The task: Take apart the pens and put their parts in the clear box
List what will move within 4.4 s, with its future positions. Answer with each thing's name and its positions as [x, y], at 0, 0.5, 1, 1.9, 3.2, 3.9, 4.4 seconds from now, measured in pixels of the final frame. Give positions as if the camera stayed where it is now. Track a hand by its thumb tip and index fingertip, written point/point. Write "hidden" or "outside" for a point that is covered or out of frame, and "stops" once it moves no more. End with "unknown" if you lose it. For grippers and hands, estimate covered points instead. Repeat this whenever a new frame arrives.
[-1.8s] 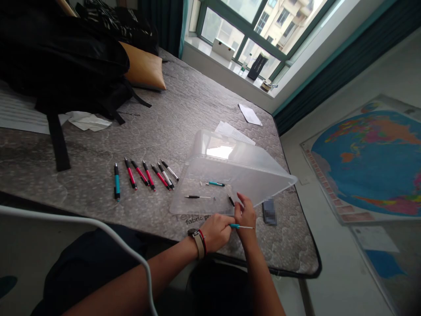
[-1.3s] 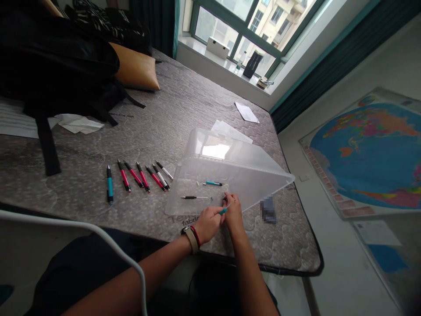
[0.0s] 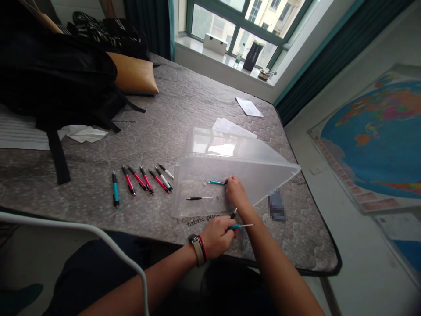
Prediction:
teal pen with refill: [237, 226] [234, 217] [233, 215] [225, 209] stops
left hand: [231, 232]/[235, 239] [229, 223]/[233, 230] [229, 222]/[233, 229] [224, 214]/[228, 221] stops
right hand: [228, 185]/[225, 184] [228, 184]/[226, 185] [228, 185]/[225, 184] [245, 193]/[242, 191] stops

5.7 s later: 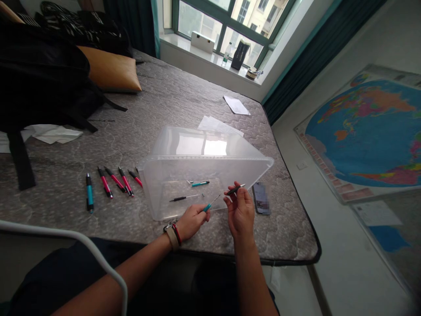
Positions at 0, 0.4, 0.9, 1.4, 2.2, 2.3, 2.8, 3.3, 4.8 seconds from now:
teal pen with refill: [207, 208] [207, 208] [204, 203] [210, 204] [205, 202] [202, 203] [211, 212] [211, 201] [218, 215]
black pen grip section: [233, 190] [226, 193] [213, 195] [218, 198] [211, 198] [209, 193] [215, 199] hidden [218, 204]
left hand: [205, 216]/[207, 221] [205, 216]/[207, 222] [207, 207]/[212, 207] [210, 206]/[212, 212] [209, 204]/[210, 207] [208, 202]/[210, 206] [214, 204]/[217, 208] [216, 204]/[216, 203] [221, 212]/[221, 215]
right hand: [241, 189]/[236, 184] [232, 191]/[229, 185] [215, 195]/[211, 192] [218, 196]/[217, 186] [217, 195]/[217, 192] [219, 193]/[217, 187] [220, 191]/[217, 189] [221, 192]/[218, 190] [220, 199]/[216, 196]

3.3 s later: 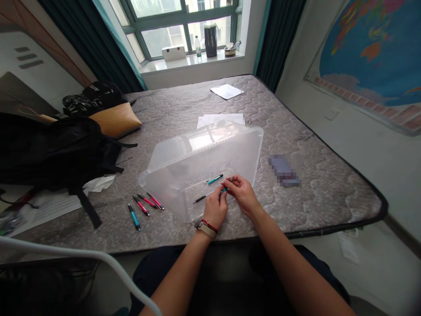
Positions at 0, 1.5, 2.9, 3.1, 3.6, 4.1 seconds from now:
teal pen with refill: [224, 190] [235, 200] [222, 192] [218, 187] [212, 184] [212, 183]
black pen grip section: hidden [231, 190] [210, 192] [207, 190] [203, 188] [201, 187]
left hand: [229, 191]/[230, 191] [238, 197]/[240, 199] [225, 191]/[225, 187] [221, 187]/[221, 185] [217, 183]/[216, 181] [216, 182]/[215, 180]
right hand: [228, 179]/[226, 178] [230, 185]/[227, 184] [230, 190]/[227, 191] [233, 184]/[229, 183] [236, 176]/[234, 172] [232, 178]/[230, 174]

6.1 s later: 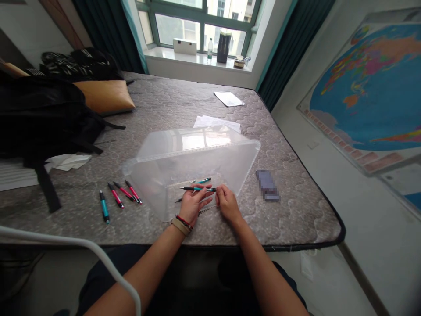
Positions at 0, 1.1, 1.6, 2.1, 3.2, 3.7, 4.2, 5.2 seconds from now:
teal pen with refill: [198, 189] [69, 221] [102, 206] hidden hidden hidden hidden [104, 195]
black pen grip section: [188, 188] [58, 215] hidden hidden hidden hidden hidden hidden
bunch of red, white and teal pens: [120, 196] [120, 196] [120, 196] [130, 189] [123, 182] [125, 183] [120, 190] [118, 190]
left hand: [206, 188]/[203, 188] [60, 239]/[78, 237] [90, 204]/[87, 198] [136, 201]/[135, 183] [132, 198]/[135, 192] [124, 188]/[114, 176] [109, 205]/[105, 184] [203, 204]/[205, 203]
right hand: [217, 187]/[216, 198] [192, 206]/[199, 193] [196, 205]/[200, 193] [196, 205]/[201, 193] [197, 205]/[201, 193] [197, 205]/[201, 193] [197, 205]/[201, 193] [201, 205]/[201, 193]

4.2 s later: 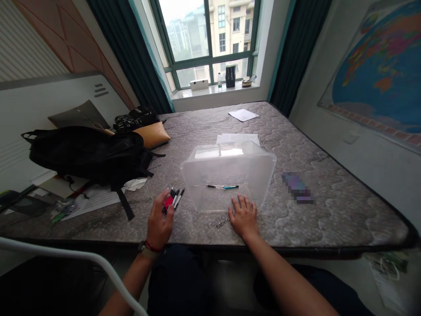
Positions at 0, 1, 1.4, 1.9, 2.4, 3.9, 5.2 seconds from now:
black pen grip with refill: [212, 186] [212, 186] [212, 186] [212, 186] [218, 185] [227, 191] [228, 194]
left hand: [172, 206]/[169, 192] [236, 206]/[238, 206] [237, 207]/[239, 208] [228, 194]/[230, 199] [218, 190]/[222, 195] [230, 189]/[227, 190] [232, 192]/[228, 192]
right hand: [231, 209]/[232, 199] [234, 210]/[232, 199] [234, 206]/[232, 199] [221, 191]/[222, 191] [225, 197]/[226, 199] [237, 200]/[238, 199] [237, 200]/[237, 200]

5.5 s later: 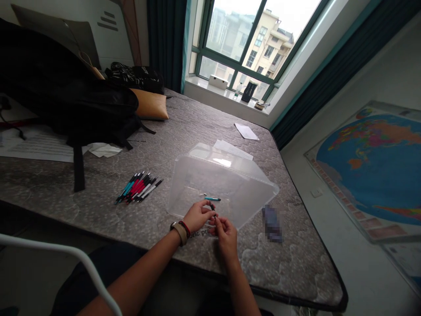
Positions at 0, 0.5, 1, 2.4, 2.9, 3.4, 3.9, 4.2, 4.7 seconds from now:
teal pen barrel with clip: [213, 199] [213, 199] [213, 199] [213, 199] [213, 199] [208, 199] [216, 201] [217, 202] [202, 204]
black pen grip with refill: [209, 208] [210, 207] [213, 220] [199, 188] [197, 186] [197, 186] [200, 190] [198, 191] [205, 198]
left hand: [218, 212]/[214, 208] [218, 211]/[214, 208] [216, 223]/[217, 220] [195, 192]/[195, 194] [192, 190]/[196, 191] [193, 190]/[197, 191] [197, 192]/[201, 193] [197, 193]/[201, 194] [201, 196]/[205, 197]
right hand: [217, 218]/[214, 219] [219, 218]/[219, 217] [224, 216]/[223, 216] [198, 200]/[196, 198] [218, 206]/[220, 207] [212, 201]/[210, 197] [212, 203]/[214, 200] [214, 205]/[217, 201] [209, 205]/[205, 205]

